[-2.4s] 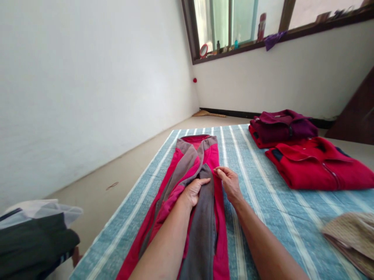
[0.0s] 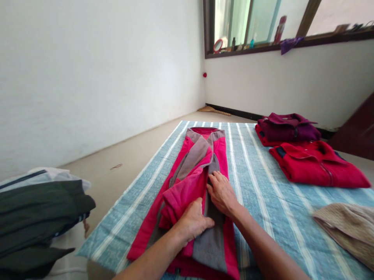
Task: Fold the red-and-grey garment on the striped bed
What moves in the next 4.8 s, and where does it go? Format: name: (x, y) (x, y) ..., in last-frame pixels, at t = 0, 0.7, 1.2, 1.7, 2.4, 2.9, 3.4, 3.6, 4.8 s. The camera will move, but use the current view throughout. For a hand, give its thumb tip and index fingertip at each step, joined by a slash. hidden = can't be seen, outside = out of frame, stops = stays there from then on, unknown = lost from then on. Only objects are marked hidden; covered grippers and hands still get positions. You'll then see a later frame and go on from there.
left hand: (214, 222)/(212, 209) (195, 241)/(203, 226) (189, 249)/(200, 231) unknown
right hand: (209, 185)/(207, 177) (204, 220)/(201, 204) (200, 248)/(196, 230) (195, 262)/(193, 242) (188, 255)/(185, 239) (210, 233)/(207, 236) (214, 201)/(214, 189) (208, 191)/(208, 180) (204, 183)/(206, 174)

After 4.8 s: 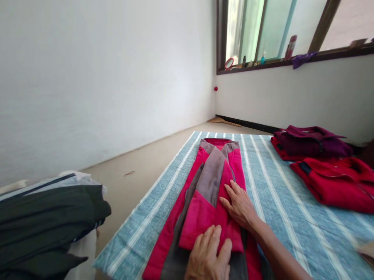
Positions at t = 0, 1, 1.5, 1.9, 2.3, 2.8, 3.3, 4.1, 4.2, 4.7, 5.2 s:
left hand: (225, 257)/(229, 241) (208, 241)/(207, 220) (218, 235)/(217, 216) (221, 233)/(219, 212) (220, 236)/(218, 211) (221, 235)/(219, 212) (220, 235)/(219, 213) (221, 238)/(218, 215) (221, 238)/(219, 216) (222, 239)/(221, 217) (223, 240)/(219, 216)
right hand: (222, 196)/(223, 186) (237, 247)/(230, 230) (236, 254)/(225, 249) (232, 254)/(229, 248) (233, 253)/(230, 245) (246, 269)/(233, 245) outside/(242, 248) (264, 278)/(237, 246) (263, 277)/(237, 247) (253, 271)/(229, 244) outside/(221, 239)

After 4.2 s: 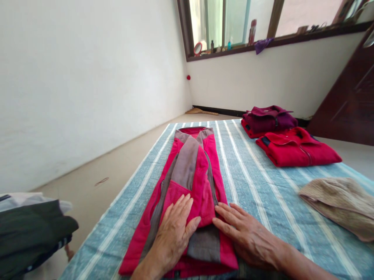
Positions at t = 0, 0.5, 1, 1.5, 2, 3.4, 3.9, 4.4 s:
left hand: (196, 219)/(194, 201) (197, 220)/(196, 201) (198, 220)/(195, 201) (198, 220)/(195, 201) (193, 204)/(193, 191) (201, 195)/(207, 180) stops
right hand: (233, 239)/(210, 222) (224, 237)/(201, 222) (220, 253)/(195, 220) (216, 258)/(192, 227) (214, 258)/(193, 228) (202, 236)/(192, 225) (205, 235)/(193, 224) (203, 233)/(193, 224)

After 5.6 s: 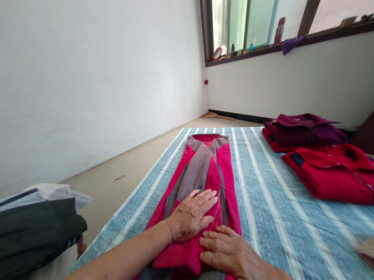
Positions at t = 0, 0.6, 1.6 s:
right hand: outside/(198, 263) outside/(199, 262) (214, 277)/(197, 259)

